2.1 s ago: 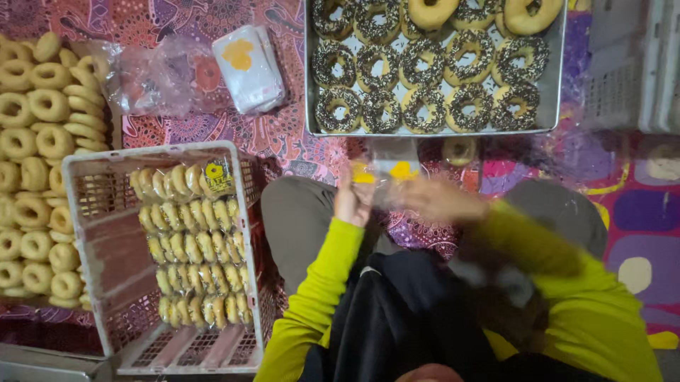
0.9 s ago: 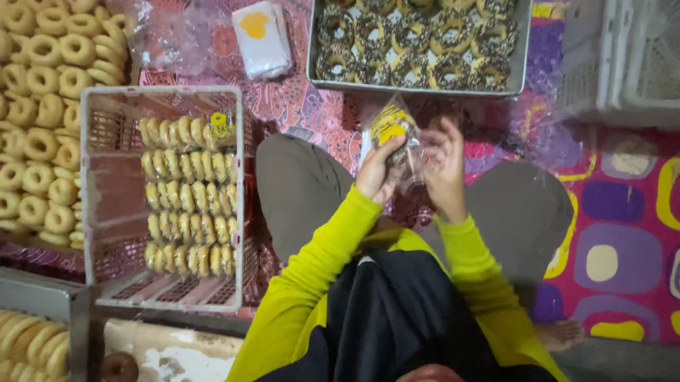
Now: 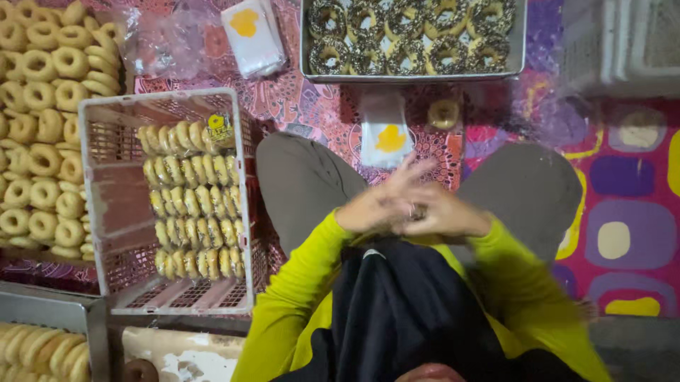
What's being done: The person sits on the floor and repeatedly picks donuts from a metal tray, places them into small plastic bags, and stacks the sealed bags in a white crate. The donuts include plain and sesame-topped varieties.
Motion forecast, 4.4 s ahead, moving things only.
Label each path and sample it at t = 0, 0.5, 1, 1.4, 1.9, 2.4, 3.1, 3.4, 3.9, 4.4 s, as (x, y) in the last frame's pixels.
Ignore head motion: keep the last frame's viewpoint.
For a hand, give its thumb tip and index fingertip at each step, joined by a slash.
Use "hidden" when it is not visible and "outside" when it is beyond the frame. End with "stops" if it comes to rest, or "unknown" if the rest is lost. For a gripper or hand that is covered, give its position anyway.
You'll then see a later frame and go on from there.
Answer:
sprinkled donut: (409, 215) (302, 186) (391, 143) (450, 114) (450, 114) (450, 114) (450, 114) (450, 114) (450, 114) hidden
clear bag with yellow logo: (409, 215) (302, 190) (391, 144) (450, 114) (450, 114) (450, 114) (450, 114) (450, 114) (450, 114) hidden
sprinkled donut: outside outside outside outside outside (388, 152) (416, 210) (374, 192) (324, 170) (444, 113)
clear bag with yellow logo: (385, 133) (385, 133) (385, 133) (388, 136) (333, 115) (380, 124) (416, 211) (374, 194) (324, 173) (444, 112)
left hand: (403, 211)/(424, 208) (292, 205)/(289, 201) (383, 147)/(364, 116) (375, 142)/(357, 119) (308, 111)/(328, 100) (377, 130)/(375, 110) (405, 185)/(414, 183) (416, 239)/(426, 227) (306, 198)/(305, 196) (379, 155)/(366, 131)
right hand: (406, 218)/(403, 208) (322, 191)/(325, 189) (421, 120)/(429, 123) (380, 148)/(379, 144) outside (410, 155)/(400, 137) (424, 185)/(421, 167) (445, 215)/(437, 198) (349, 182)/(346, 181) (453, 116)/(467, 115)

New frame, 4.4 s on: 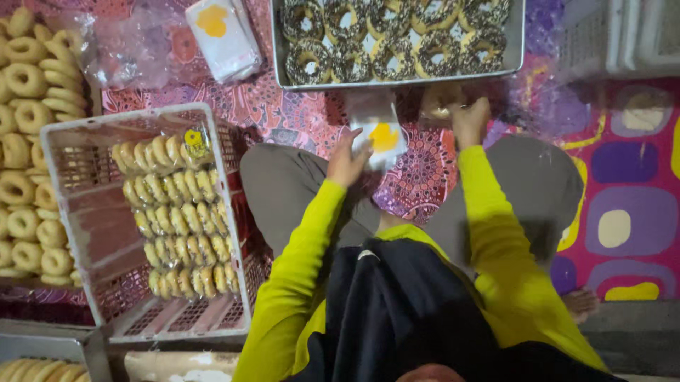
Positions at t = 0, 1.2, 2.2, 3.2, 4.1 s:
sprinkled donut: (441, 103) hidden (462, 117) (462, 117) hidden
clear bag with yellow logo: (441, 103) hidden (462, 117) (462, 117) hidden
sprinkled donut: (345, 19) (356, 22) (399, 163) (390, 243) (447, 99)
clear bag with yellow logo: (377, 133) (297, 136) (397, 165) (390, 243) (446, 99)
left hand: (374, 154)/(359, 128) (278, 131)/(300, 112) (392, 152)/(371, 127) (369, 206)/(379, 196) (430, 106)/(421, 100)
right hand: (450, 106)/(465, 104) outside (417, 157)/(415, 150) (396, 204)/(388, 200) (457, 101)/(465, 97)

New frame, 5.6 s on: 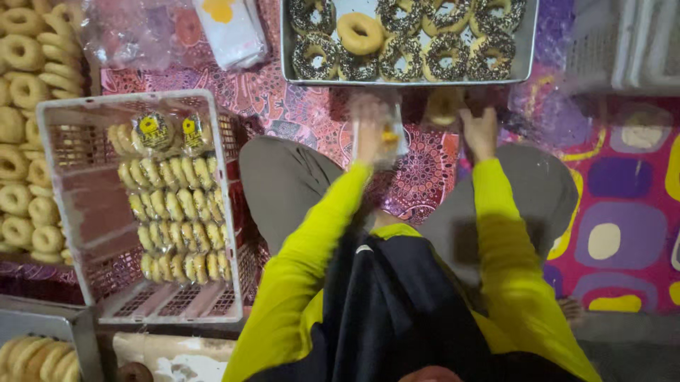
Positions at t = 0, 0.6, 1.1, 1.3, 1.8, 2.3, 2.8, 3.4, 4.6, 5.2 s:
sprinkled donut: (444, 106) (370, 223) (107, 148) (136, 119) (128, 120) stops
bagged donut with yellow logo: (192, 134) (192, 134) (192, 134) (192, 134) (192, 134) (206, 116) stops
sprinkled donut: (360, 33) (360, 33) (360, 33) (360, 33) (360, 33) (360, 33) (360, 33) (360, 33) (360, 33) (398, 73)
clear bag with yellow logo: (382, 133) (382, 133) (382, 133) (382, 133) (382, 133) (382, 133) (382, 133) (382, 133) (381, 148) (331, 84)
left hand: (377, 111)/(374, 107) (356, 239)/(353, 189) (125, 157)/(125, 152) (148, 113)/(145, 118) (173, 125)/(183, 132) (239, 119)/(213, 123) (235, 115)/(208, 118) (233, 120)/(191, 117) (364, 130)/(345, 111) (301, 74)/(331, 63)
right hand: (465, 117)/(473, 108) (380, 199)/(363, 200) (359, 181)/(352, 189) (384, 174)/(376, 180) (405, 169)/(397, 175) (416, 173)/(408, 179) (412, 174)/(404, 180) (443, 158)/(434, 164) (379, 141)/(375, 136) (409, 81)/(397, 72)

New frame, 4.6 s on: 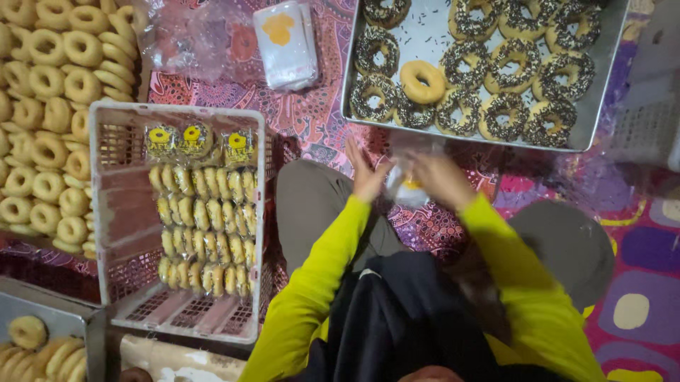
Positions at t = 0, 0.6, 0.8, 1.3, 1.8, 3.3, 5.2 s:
sprinkled donut: (422, 82) (445, 124) (418, 185) (432, 208) (430, 282) (386, 193) (478, 154)
clear bag with yellow logo: (407, 178) (368, 122) (415, 160) (428, 196) (430, 276) (386, 193) (478, 154)
clear bag with yellow logo: hidden (416, 173) (416, 173) (416, 173) (416, 173) (416, 173) (307, 154)
left hand: (389, 160)/(369, 137) (337, 110)/(367, 99) (394, 133)/(405, 113) (420, 189)/(424, 169) (418, 241)/(430, 234) (355, 218)/(348, 200) (293, 142)/(311, 130)
right hand: (404, 172)/(400, 166) (456, 130)/(440, 117) (448, 176)/(424, 160) (449, 196)/(448, 185) (477, 237)/(467, 196) (409, 189)/(409, 179) (370, 118)/(396, 87)

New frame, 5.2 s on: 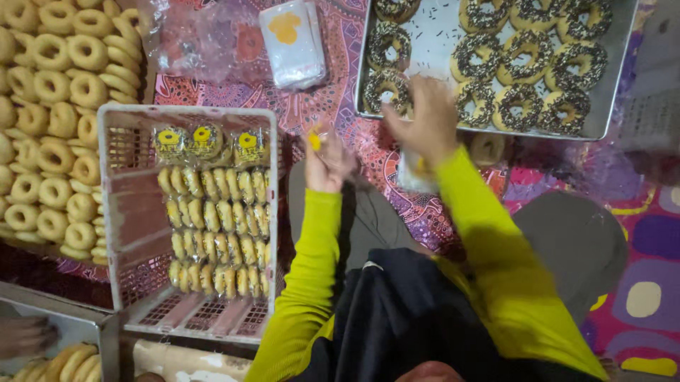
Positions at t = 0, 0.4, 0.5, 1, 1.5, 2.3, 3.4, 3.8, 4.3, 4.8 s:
sprinkled donut: (388, 49) (414, 34) (421, 148) (439, 148) (489, 254) (391, 239) (481, 179) (518, 154) stops
clear bag with yellow logo: (322, 149) (333, 130) (338, 135) (437, 146) (490, 255) (391, 240) (481, 179) (518, 154) stops
sprinkled donut: (385, 93) (385, 93) (385, 93) (385, 93) (385, 93) (385, 93) (385, 93) (385, 93) (438, 139) (445, 172)
clear bag with yellow logo: hidden (432, 166) (432, 166) (432, 166) (432, 166) (432, 166) (432, 166) (369, 166) (353, 146) (443, 170)
left hand: (306, 139)/(325, 126) (311, 125)/(327, 111) (320, 129)/(340, 115) (431, 150)/(441, 137) (483, 225)/(491, 220) (361, 215)/(367, 212) (410, 171)/(398, 133) (347, 154)/(364, 146) (330, 138)/(353, 118) (426, 142)/(439, 127)
right hand: (385, 110)/(411, 80) (392, 63)/outside (400, 155)/(463, 73) (469, 194)/(533, 164) (516, 240)/(514, 227) (405, 206)/(394, 209) (404, 136)/(406, 129) (408, 191)/(395, 176) (431, 162)/(478, 68) (447, 194)/(525, 146)

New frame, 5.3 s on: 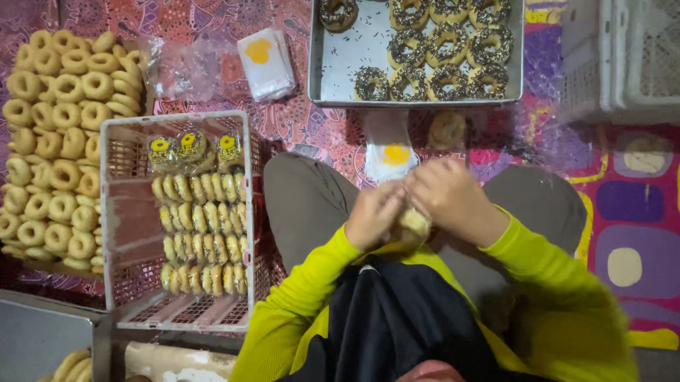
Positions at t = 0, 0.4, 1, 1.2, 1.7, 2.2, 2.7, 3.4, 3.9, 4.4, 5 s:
sprinkled donut: (412, 224) (403, 224) (307, 229) (380, 175) (443, 132) (443, 132) (443, 132) (443, 132) (443, 132) (443, 132) hidden
clear bag with yellow logo: (412, 224) (402, 224) (307, 230) (380, 175) (443, 132) (443, 132) (443, 132) (443, 132) (443, 132) (443, 132) hidden
sprinkled donut: (338, 13) (338, 13) (338, 13) (338, 13) (338, 13) (338, 13) (347, 89) (391, 168) (404, 230) (352, 219) (451, 135)
clear bag with yellow logo: (390, 149) (390, 149) (390, 149) (390, 149) (390, 149) (303, 137) (295, 114) (386, 161) (408, 224) (349, 210) (453, 132)
left hand: (399, 192)/(406, 187) (385, 208)/(404, 204) (304, 247)/(302, 242) (345, 225)/(339, 206) (384, 170)/(367, 138) (299, 148)/(314, 141) (300, 133)/(322, 119) (391, 164)/(386, 149) (407, 228)/(413, 220) (325, 201)/(332, 200) (428, 147)/(418, 141)
right hand: (417, 192)/(414, 178) (396, 241)/(391, 231) (326, 233)/(332, 229) (389, 181)/(395, 172) (378, 148)/(385, 146) (342, 157)/(336, 134) (362, 114)/(405, 50) (408, 161)/(403, 144) (477, 179)/(479, 160) (364, 193)/(355, 190) (455, 140)/(463, 141)

